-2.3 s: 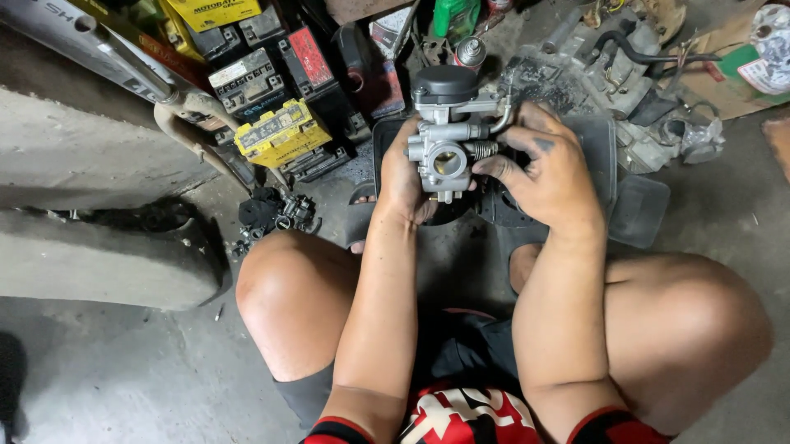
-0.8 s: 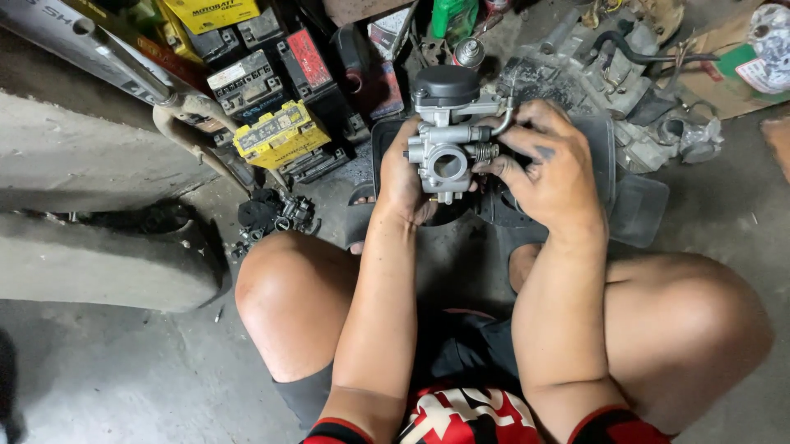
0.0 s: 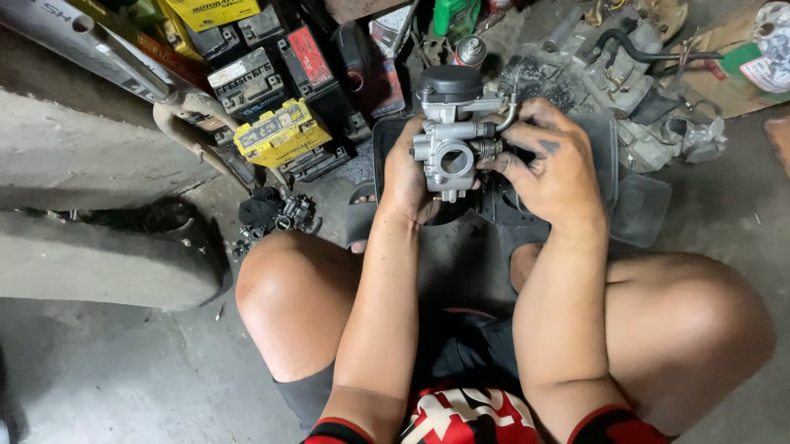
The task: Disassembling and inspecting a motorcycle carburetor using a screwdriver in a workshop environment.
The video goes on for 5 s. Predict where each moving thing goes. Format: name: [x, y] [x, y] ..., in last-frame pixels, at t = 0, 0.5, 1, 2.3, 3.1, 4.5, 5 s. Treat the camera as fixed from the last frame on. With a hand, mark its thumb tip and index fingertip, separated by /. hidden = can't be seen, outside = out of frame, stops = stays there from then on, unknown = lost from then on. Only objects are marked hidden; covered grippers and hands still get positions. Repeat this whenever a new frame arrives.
silver carburetor with black cap: [452, 133] [455, 135] [451, 135] [447, 130] [414, 120] [471, 146] [474, 154]
left hand: [426, 104]/[447, 127] [430, 107]/[448, 133] [424, 105]/[447, 131] [423, 107]/[445, 127] [382, 121]/[404, 109] [470, 174]/[448, 97] [475, 187]/[450, 102]
right hand: [480, 160]/[490, 136] [478, 170]/[486, 141] [475, 167]/[481, 143] [467, 161]/[477, 134] [512, 116]/[507, 91] [452, 229]/[472, 90] [476, 193]/[471, 107]

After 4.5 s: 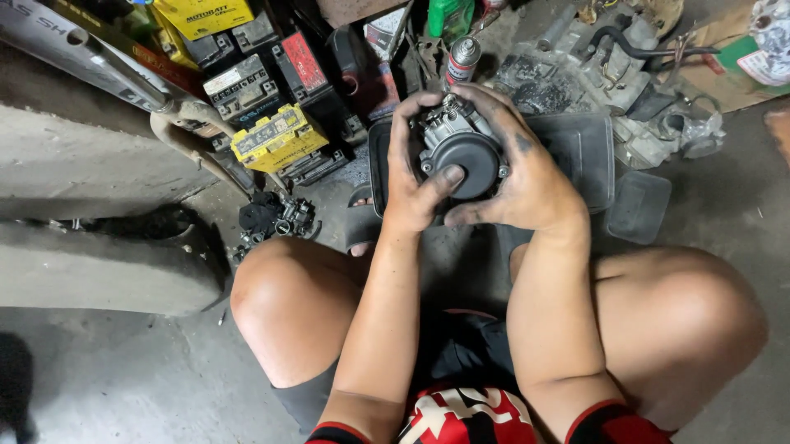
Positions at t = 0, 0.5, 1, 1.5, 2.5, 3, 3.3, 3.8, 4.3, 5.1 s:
silver carburetor with black cap: [459, 148] [461, 156] [475, 144] [476, 159] [406, 149] [373, 151] [366, 149] [380, 148] [391, 149] [401, 148]
left hand: [459, 175]/[436, 100] [463, 188]/[437, 105] [425, 126]/[453, 103] [432, 123]/[449, 127] [363, 121]/[399, 118] [317, 123]/[355, 122] [306, 120]/[347, 122] [328, 122]/[362, 118] [340, 121]/[374, 118] [353, 119]/[384, 118]
right hand: [444, 230]/[458, 92] [464, 194]/[457, 110] [503, 126]/[482, 103] [498, 120]/[469, 105] [474, 102]/[461, 120] [438, 152]/[447, 152] [443, 179]/[450, 168] [492, 160]/[496, 153] [496, 160]/[509, 145] [493, 166]/[490, 165]

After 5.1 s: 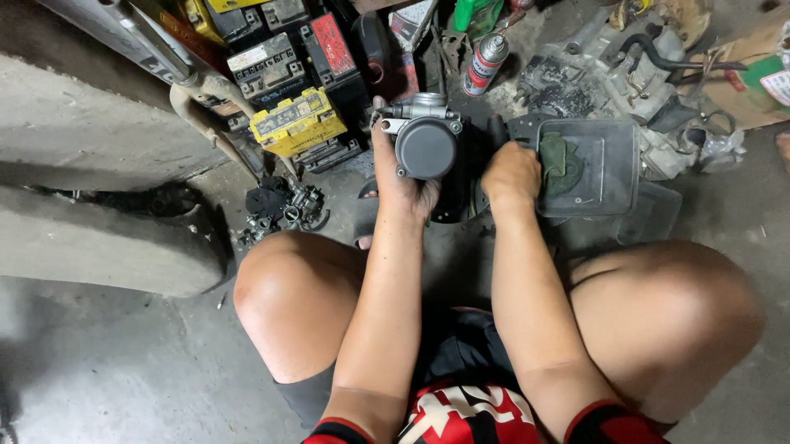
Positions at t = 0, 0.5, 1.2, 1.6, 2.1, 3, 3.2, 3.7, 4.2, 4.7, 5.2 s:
silver carburetor with black cap: [423, 139] [426, 138] [440, 129] [434, 121] [436, 134] [451, 139] [455, 141] [461, 147] [462, 148] [462, 151] [467, 153]
black and red screwdriver: [500, 142] [594, 61] [582, 111] [488, 142] [591, 145] [601, 130] [589, 139] [601, 114] [620, 166] [619, 170] [614, 174]
left hand: [378, 105]/[408, 107] [379, 111]/[412, 102] [387, 111]/[425, 104] [386, 112]/[435, 114] [386, 115]/[421, 106] [398, 112]/[431, 106] [403, 115]/[434, 110] [414, 111]/[444, 114] [417, 124]/[440, 118] [415, 127]/[435, 114] [423, 127]/[435, 112]
right hand: [510, 166]/[506, 165] [567, 88]/[598, 66] [534, 147]/[557, 98] [464, 183]/[461, 158] [530, 173]/[533, 137] [540, 139]/[569, 107] [522, 144]/[542, 123] [552, 137]/[719, 117] [591, 169]/[618, 145] [583, 164]/[650, 157] [572, 168]/[638, 156]

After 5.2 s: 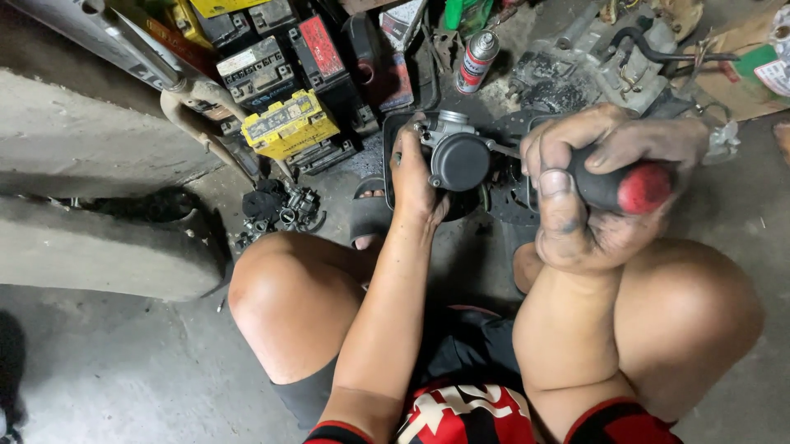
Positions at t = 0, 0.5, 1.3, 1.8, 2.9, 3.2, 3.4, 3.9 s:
silver carburetor with black cap: [457, 153] [462, 155] [455, 155] [432, 146] stops
black and red screwdriver: [592, 175] [607, 184] [597, 185] [530, 147] [533, 162] [522, 167] [523, 158] [517, 136]
left hand: [412, 128]/[424, 112] [413, 128]/[427, 115] [407, 133]/[425, 118] [386, 134]/[414, 125] stops
right hand: [554, 169]/[618, 155] [684, 239]/[654, 173] [650, 213]/[619, 187] [558, 139]/[535, 131] [556, 181]/[526, 191] [537, 210]/[535, 155] [571, 162]/[506, 160] [554, 168]/[575, 99]

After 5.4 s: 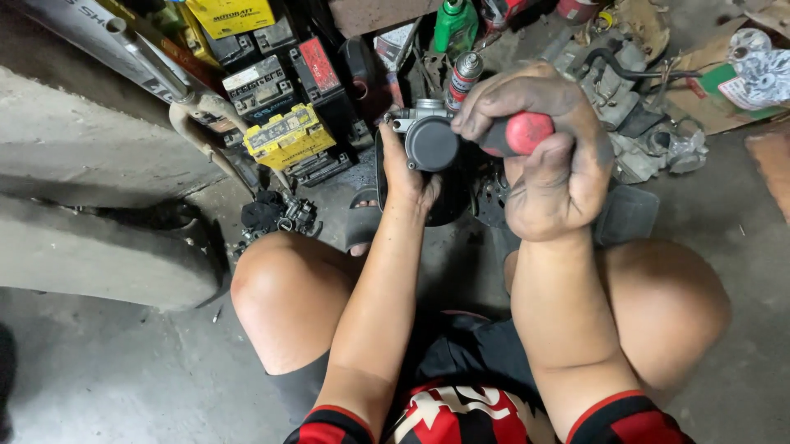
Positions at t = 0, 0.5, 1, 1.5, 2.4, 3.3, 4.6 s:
silver carburetor with black cap: [430, 137] [432, 144] [440, 140] [436, 135] [446, 127] [442, 126] [426, 125]
black and red screwdriver: [496, 133] [502, 136] [518, 118] [524, 120] [535, 123] [538, 123] [517, 113]
left hand: [383, 125]/[413, 115] [386, 128]/[413, 120] [386, 116]/[420, 114] [407, 119]/[415, 124] [424, 134]/[423, 114] [428, 137]/[412, 112] [421, 137]/[401, 116]
right hand: [556, 138]/[491, 103] [591, 143]/[512, 118] [531, 150]/[572, 87] [540, 155]/[577, 88] [559, 160]/[597, 94] [526, 164]/[576, 86] [492, 125]/[575, 85]

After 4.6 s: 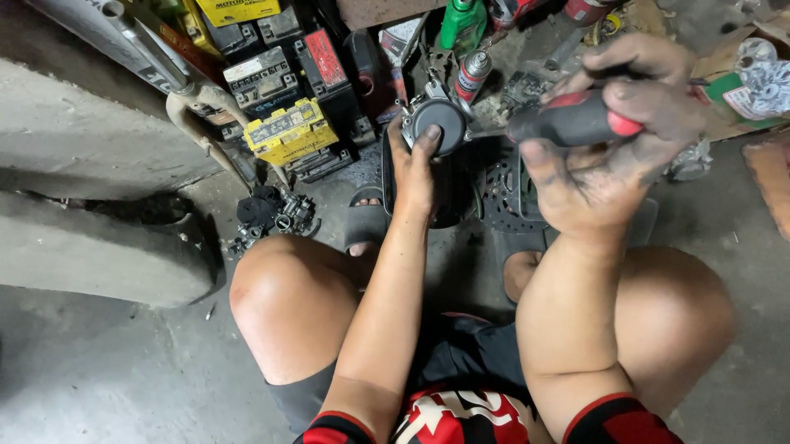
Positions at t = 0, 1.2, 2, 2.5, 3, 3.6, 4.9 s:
black and red screwdriver: [555, 123] [518, 127] [533, 124] [540, 122] [543, 125] [542, 129] [537, 112]
right hand: [526, 134]/[625, 97] [499, 138]/[551, 92] [499, 137]/[570, 78] [548, 133]/[590, 57] [557, 145]/[578, 79] [497, 122]/[576, 64] [534, 110]/[603, 46]

